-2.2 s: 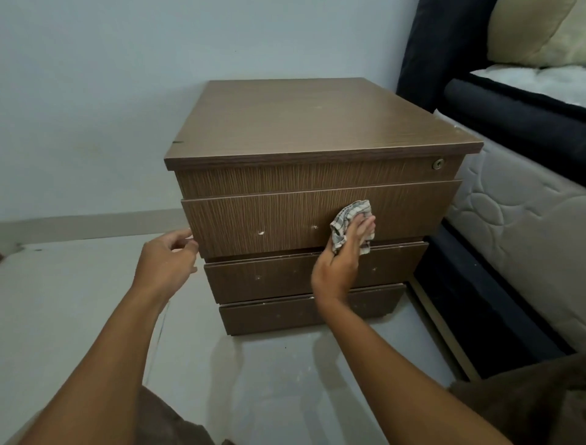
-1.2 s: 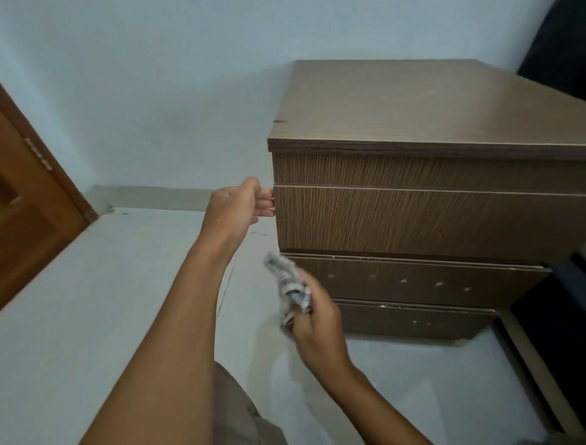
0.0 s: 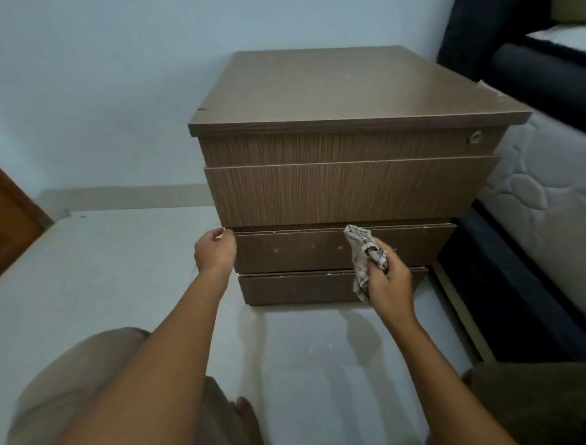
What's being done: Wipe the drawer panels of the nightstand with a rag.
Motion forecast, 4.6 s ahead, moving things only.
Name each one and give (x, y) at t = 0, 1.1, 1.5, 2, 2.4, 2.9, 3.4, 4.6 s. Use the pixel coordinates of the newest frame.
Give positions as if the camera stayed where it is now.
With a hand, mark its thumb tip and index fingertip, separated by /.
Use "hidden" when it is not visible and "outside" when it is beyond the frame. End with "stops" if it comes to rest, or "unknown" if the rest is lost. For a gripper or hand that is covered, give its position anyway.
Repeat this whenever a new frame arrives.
checkered rag: (363, 258) (449, 233) (442, 232) (438, 234) (413, 237) (302, 241) (202, 241) (316, 272)
brown wooden drawer: (337, 248) (338, 252) (335, 252) (333, 253) (332, 255) (340, 257) (337, 254) (349, 252)
left hand: (225, 228)/(223, 227) (233, 233)/(225, 238) (228, 240)/(235, 246) (226, 240)/(234, 246) (225, 240)/(234, 245) (223, 248)/(233, 245) (204, 266)/(222, 261) (227, 243)/(233, 245)
right hand: (367, 258)/(364, 237) (462, 254)/(456, 222) (455, 241)/(439, 228) (452, 248)/(439, 225) (410, 255)/(399, 228) (297, 264)/(287, 233) (216, 249)/(195, 223) (322, 259)/(318, 252)

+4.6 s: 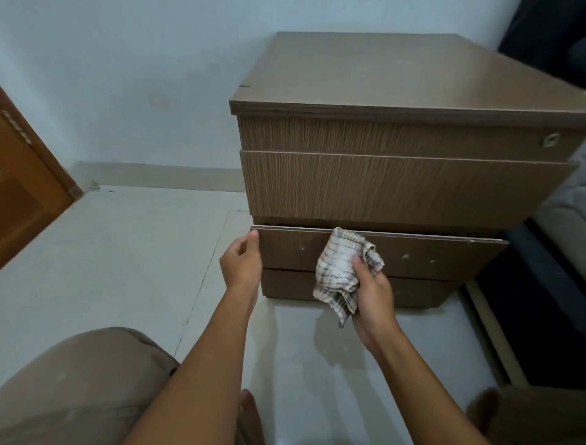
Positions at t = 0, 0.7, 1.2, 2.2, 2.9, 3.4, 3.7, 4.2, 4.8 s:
checkered rag: (343, 272) (428, 283) (479, 274) (300, 251) (289, 264) (269, 287) (295, 277) (282, 297) (430, 307)
brown wooden drawer: (380, 254) (369, 251) stops
brown wooden drawer: (396, 292) (396, 292) (396, 292) (396, 292) (396, 292) (396, 292) (396, 292) (396, 292) (359, 287)
left hand: (252, 231)/(257, 234) (259, 230)/(253, 227) (259, 236)/(251, 229) (243, 230)/(261, 230) (234, 213)/(259, 231) (233, 219)/(260, 232) (238, 223)/(259, 233) (254, 236)/(263, 236) (269, 269)/(264, 267)
right hand: (352, 260)/(346, 251) (429, 285)/(442, 270) (474, 269)/(498, 267) (283, 270)/(311, 237) (283, 285)/(298, 247) (281, 305)/(273, 265) (289, 283)/(310, 264) (289, 286)/(282, 280) (435, 315)/(432, 299)

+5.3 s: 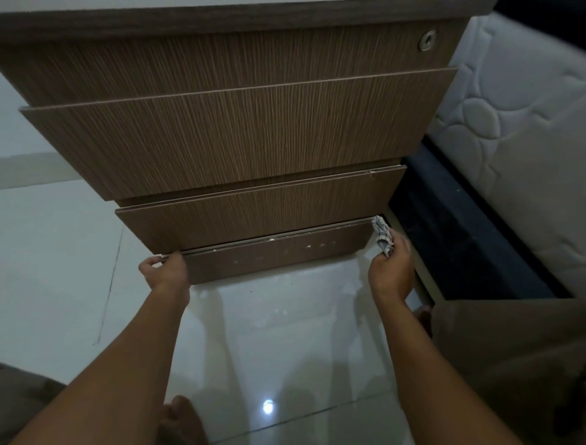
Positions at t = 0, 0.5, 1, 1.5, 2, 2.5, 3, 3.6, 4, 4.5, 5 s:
checkered rag: (383, 236) (371, 228) (371, 232) (364, 231) (311, 242) (237, 255) (158, 269) (193, 277) (228, 303) (313, 290) (366, 259)
brown wooden drawer: (273, 253) (278, 256) (280, 257) (279, 258) (277, 259) (282, 254) (284, 255) (289, 252) (289, 253) (280, 251) (274, 253)
left hand: (181, 254)/(163, 255) (180, 255)/(162, 263) (177, 260)/(165, 267) (177, 262)/(164, 268) (170, 266)/(177, 262) (144, 279)/(167, 262) (134, 282)/(164, 263) (145, 287)/(168, 267) (167, 264)/(166, 266) (170, 258)/(168, 262) (179, 258)/(166, 260)
right hand: (385, 256)/(389, 229) (381, 248)/(379, 215) (370, 252)/(357, 224) (358, 246)/(347, 225) (303, 261)/(293, 235) (228, 276)/(218, 246) (155, 287)/(131, 266) (197, 293)/(196, 258) (231, 293)/(221, 278) (319, 284)/(318, 274) (367, 264)/(379, 252)

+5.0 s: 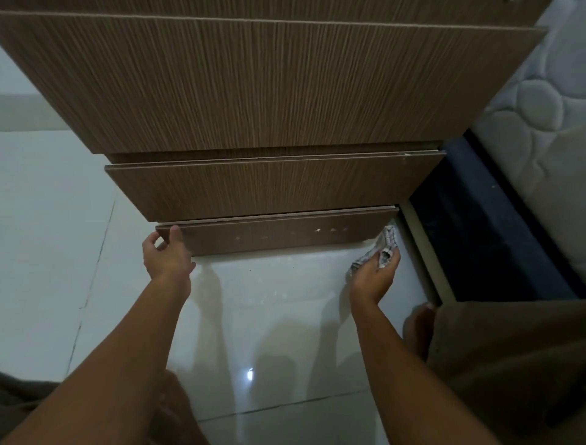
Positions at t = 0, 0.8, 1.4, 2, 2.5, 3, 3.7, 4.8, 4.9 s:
checkered rag: (379, 250) (328, 232) (243, 242) (151, 288) (177, 264) (179, 273) (150, 238) hidden hidden
left hand: (176, 228)/(162, 229) (173, 228)/(162, 225) (158, 223)/(165, 226) (141, 222)/(162, 230) (141, 229)/(164, 233) (123, 227)/(159, 235) (119, 230)/(146, 230) unknown
right hand: (379, 256)/(394, 245) (307, 238)/(342, 224) (224, 255)/(251, 233) (157, 287)/(151, 265) (188, 260)/(177, 262) (184, 273)/(182, 264) (148, 222)/(122, 209) unknown

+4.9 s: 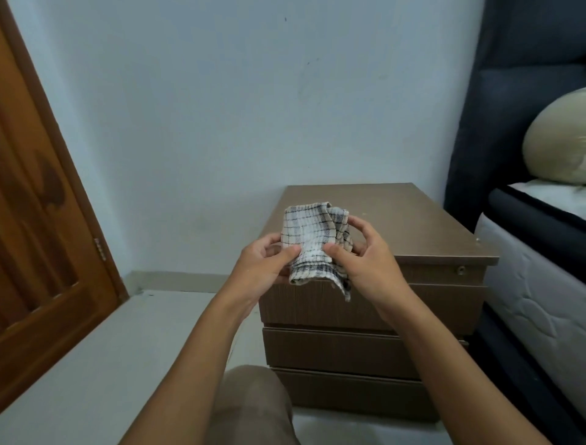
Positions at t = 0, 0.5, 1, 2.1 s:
checkered rag: (316, 245) (285, 227) (279, 231) (285, 229)
left hand: (299, 247)/(296, 233) (273, 221)/(266, 213) (263, 240)/(262, 228) (275, 229)/(276, 220)
right hand: (325, 246)/(340, 215) (290, 222)/(301, 199) (278, 247)/(277, 236) (289, 227)/(290, 226)

